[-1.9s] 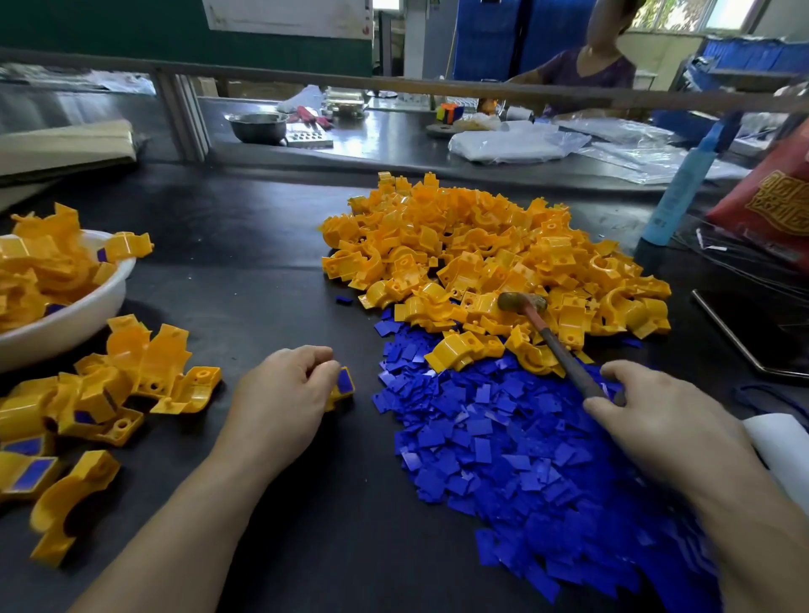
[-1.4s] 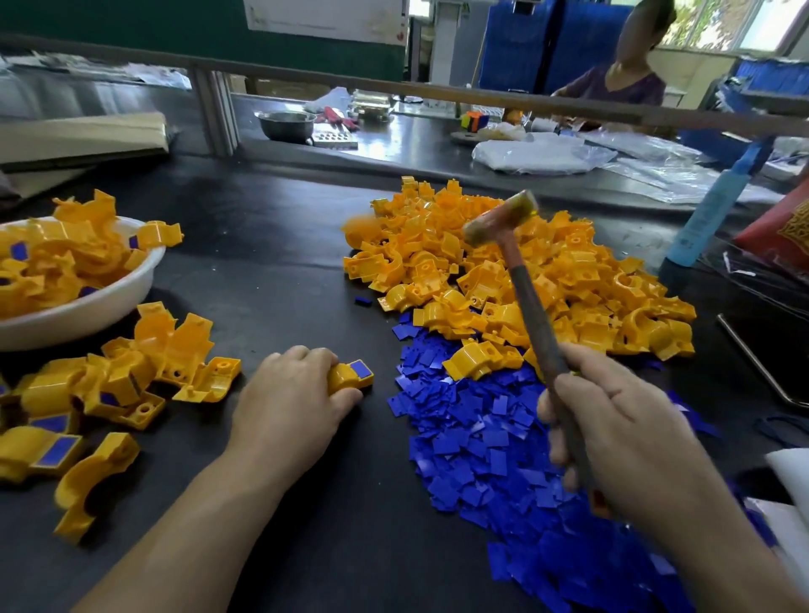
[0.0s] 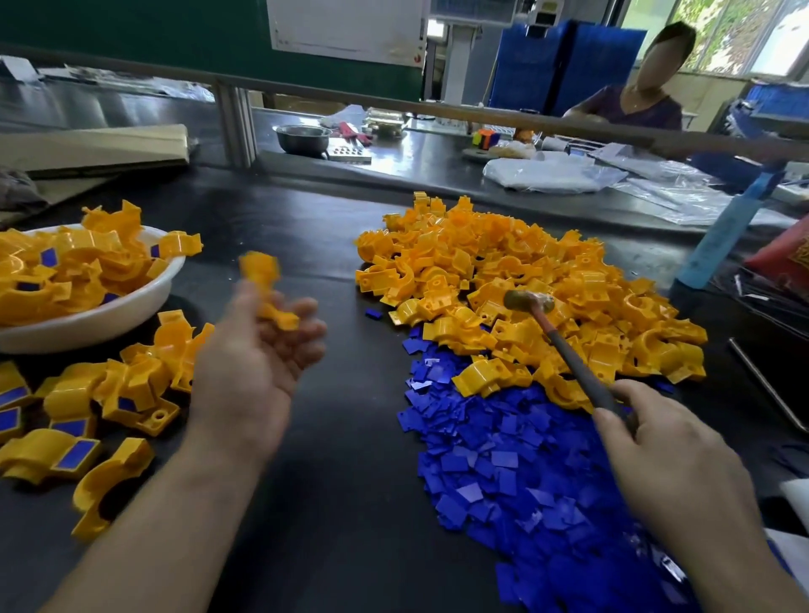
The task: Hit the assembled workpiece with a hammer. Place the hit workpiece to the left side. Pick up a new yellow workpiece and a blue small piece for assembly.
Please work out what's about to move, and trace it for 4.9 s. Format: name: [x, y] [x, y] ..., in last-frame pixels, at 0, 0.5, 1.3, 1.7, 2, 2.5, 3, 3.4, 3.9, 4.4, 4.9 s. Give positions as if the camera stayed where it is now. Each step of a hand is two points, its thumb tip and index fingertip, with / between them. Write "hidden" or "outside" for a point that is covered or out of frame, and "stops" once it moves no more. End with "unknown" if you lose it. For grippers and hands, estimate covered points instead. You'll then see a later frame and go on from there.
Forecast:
hammer with dark handle: [575, 364] [570, 348] [628, 416] stops
yellow plastic clamp: [267, 291] [97, 472] stops
yellow plastic clamp: [480, 377] [480, 377] [476, 390] [449, 413] [433, 402] [402, 376] [412, 381] [425, 392] [431, 402] [457, 415] [467, 454]
yellow plastic clamp: hidden hidden hidden [476, 426] [487, 401] [425, 440] stops
small blue plastic insert: hidden hidden hidden hidden hidden hidden hidden [524, 430] [505, 425] [483, 419] [487, 417]
left hand: [256, 274]/[295, 295] [162, 308]/[243, 301] [447, 398]/[441, 379] [457, 453]/[461, 413] [442, 426]/[455, 402] [415, 406]/[418, 355] [422, 394]/[425, 357] [441, 415]/[440, 383] [471, 420]/[441, 383] [499, 447]/[473, 394] [472, 419]/[491, 412]
right hand: [594, 403]/[605, 377] [561, 395]/[566, 357] [491, 418]/[455, 349] [478, 438]/[452, 363] [477, 425]/[496, 337] [500, 433]/[499, 423] [528, 406]/[508, 394] [520, 401]/[499, 406] [514, 412]/[498, 392] [492, 424]/[483, 413] [483, 428]/[491, 418]

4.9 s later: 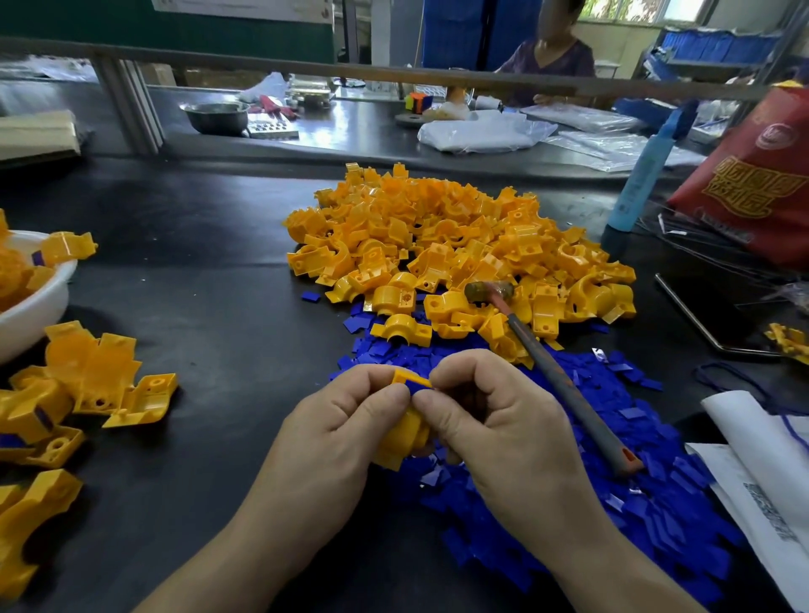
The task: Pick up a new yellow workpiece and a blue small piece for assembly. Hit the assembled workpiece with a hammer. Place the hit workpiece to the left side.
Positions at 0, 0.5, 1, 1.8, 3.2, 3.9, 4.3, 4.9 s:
hammer with dark handle: [556, 377] [556, 377] [556, 377] [531, 345] [391, 379] [512, 372] stops
yellow plastic clamp: [402, 427] [403, 436] [396, 440] [264, 382] [277, 379] [33, 353] outside outside
yellow plastic clamp: [357, 421] [357, 421] [357, 421] [357, 421] [357, 421] [357, 421] [369, 414] [395, 409]
small blue plastic insert: [416, 387] [412, 389] hidden hidden [302, 367] hidden hidden hidden
left hand: [400, 391]/[425, 381] [399, 379]/[428, 380] [390, 389]/[418, 393] [303, 364]/[277, 345] [301, 378]/[271, 361] outside/[107, 306] [334, 413]/[380, 388] [379, 436]/[404, 373]
right hand: [413, 399]/[419, 388] [413, 396]/[413, 394] [415, 407]/[400, 385] [551, 367]/[542, 352] [412, 410]/[405, 386] [402, 435]/[384, 371] [384, 463]/[372, 454] [403, 456]/[404, 389]

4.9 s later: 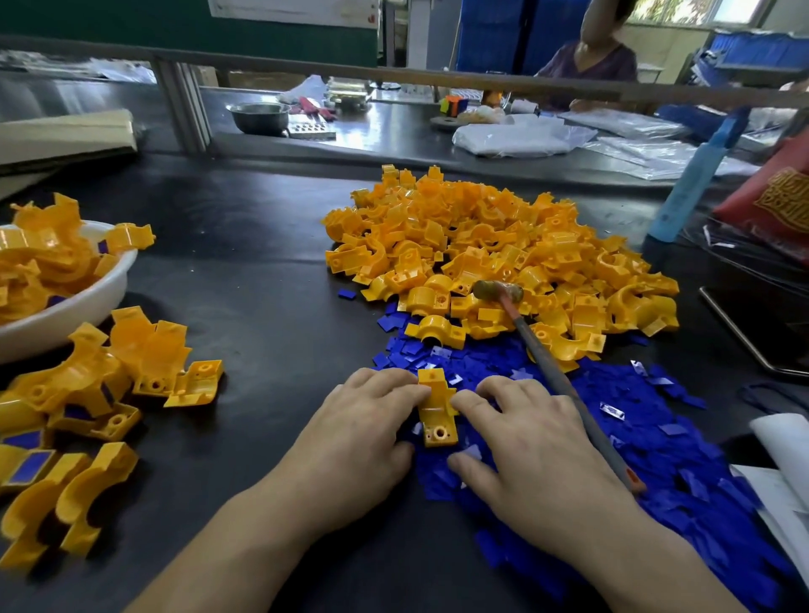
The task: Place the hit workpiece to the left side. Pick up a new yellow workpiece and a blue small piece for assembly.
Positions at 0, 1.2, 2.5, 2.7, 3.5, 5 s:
yellow plastic clamp: [436, 407] [438, 393] [474, 408] [457, 433] [444, 442] [449, 445]
small blue plastic insert: hidden hidden [476, 372] [463, 385] [454, 402] hidden
left hand: [414, 434]/[440, 374] [449, 396]/[449, 410] [478, 423]/[482, 429] [448, 376]/[456, 402] [443, 389]/[450, 384] [444, 391]/[461, 370]
right hand: [439, 454]/[440, 389] [499, 368]/[480, 357] [493, 383]/[478, 362] [480, 392]/[467, 366] [471, 399]/[450, 383] [470, 399]/[442, 385]

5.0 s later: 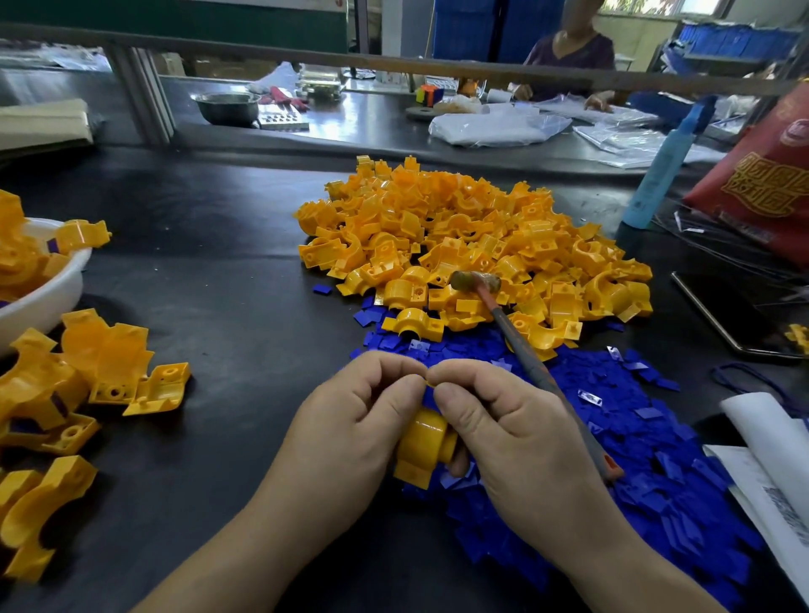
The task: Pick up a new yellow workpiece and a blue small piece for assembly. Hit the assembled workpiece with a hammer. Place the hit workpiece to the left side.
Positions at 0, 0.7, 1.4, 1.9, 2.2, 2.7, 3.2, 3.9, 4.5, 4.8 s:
hammer with dark handle: [537, 373] [537, 373] [525, 348] [471, 316] [391, 379] [365, 404] [482, 346] [370, 405] [530, 332] [530, 337]
yellow plastic clamp: [423, 442] [415, 450] [312, 374] [310, 376] [311, 375] [309, 375] [307, 372] [310, 376] [158, 261] [71, 335]
left hand: [417, 387]/[435, 364] [416, 391]/[436, 370] [313, 380]/[298, 345] [323, 379]/[294, 357] [322, 380]/[290, 360] [323, 378]/[289, 360] [319, 375]/[287, 358] [323, 379]/[289, 359] [155, 264]/[185, 280] [12, 315]/[123, 300]
right hand: [444, 393]/[415, 380] [439, 394]/[405, 385] [534, 371]/[556, 343] [491, 362]/[471, 349] [431, 409]/[410, 386] [402, 416]/[391, 363] [497, 376]/[502, 325] [417, 422]/[397, 378] [550, 366]/[562, 330] [530, 359]/[537, 329]

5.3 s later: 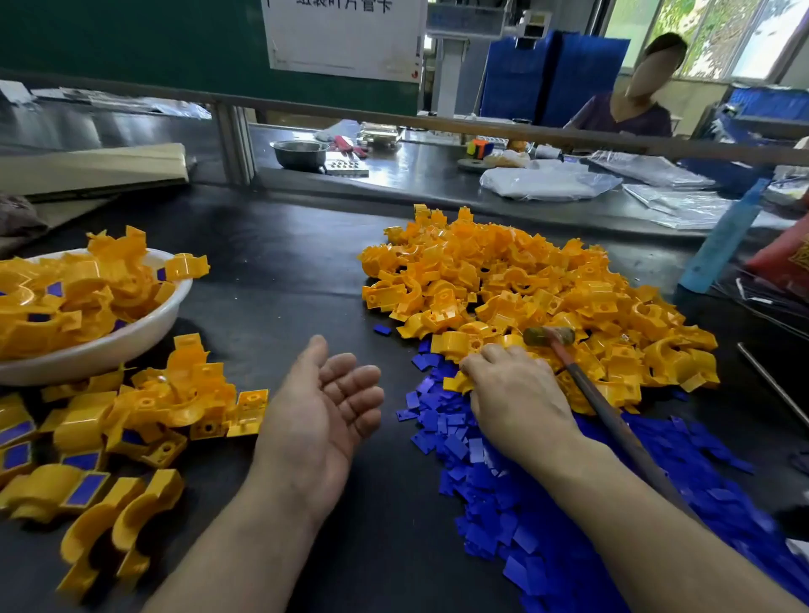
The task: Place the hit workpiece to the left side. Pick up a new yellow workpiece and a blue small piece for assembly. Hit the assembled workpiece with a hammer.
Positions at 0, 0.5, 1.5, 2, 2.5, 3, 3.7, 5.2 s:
hammer with dark handle: [609, 420] [609, 420] [609, 420] [609, 420] [609, 420] [609, 420] [609, 420] [494, 435]
yellow plastic clamp: [460, 378] [481, 407] [470, 404] [488, 432] [493, 435] [526, 452] [519, 494] [367, 420]
small blue plastic insert: hidden hidden hidden hidden [566, 446] [533, 429] [520, 448] [377, 409]
left hand: [320, 336]/[359, 358] [449, 389]/[475, 426] [480, 455]/[487, 422] [505, 448]/[510, 450] [509, 462]/[513, 457] [565, 496]/[542, 483] [521, 454]/[523, 457] [389, 434]/[352, 407]
right hand: [471, 382]/[457, 357] [517, 414]/[500, 389] [531, 455]/[536, 456] [557, 443]/[552, 409] [572, 425]/[569, 410] [560, 424]/[535, 413] [547, 451]/[528, 420] [530, 476]/[503, 469]

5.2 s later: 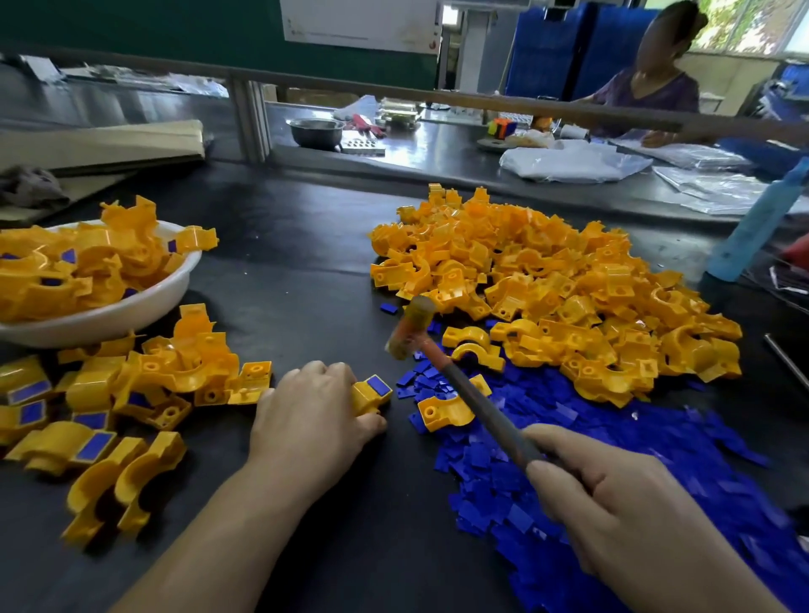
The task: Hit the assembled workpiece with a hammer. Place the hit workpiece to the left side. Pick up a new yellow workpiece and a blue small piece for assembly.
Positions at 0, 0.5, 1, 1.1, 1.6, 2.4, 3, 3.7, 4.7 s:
hammer with dark handle: [487, 411] [470, 426] [484, 397] [529, 388] [581, 389] [602, 400] stops
yellow plastic clamp: [368, 396] [369, 393] [370, 392] [372, 393] [203, 315] [219, 373] stops
yellow plastic clamp: [454, 407] [454, 407] [454, 407] [454, 407] [454, 407] [432, 398] [402, 395] [440, 431] [479, 471]
small blue plastic insert: [378, 386] [379, 386] [380, 385] [381, 386] [327, 385] [209, 383] stops
left hand: [388, 410]/[353, 382] [386, 401]/[356, 380] [384, 399]/[354, 377] [384, 398]/[353, 376] [168, 296]/[237, 292] [425, 371]/[436, 366] [408, 364]/[416, 370] [457, 406]/[468, 405] [503, 428]/[504, 416]
right hand: [523, 455]/[497, 447] [503, 452]/[490, 447] [509, 437]/[504, 435] [544, 425]/[535, 399] [586, 422]/[594, 380] [451, 389]/[430, 387] [513, 462]/[541, 396] [553, 419]/[551, 430] [515, 432]/[510, 398]

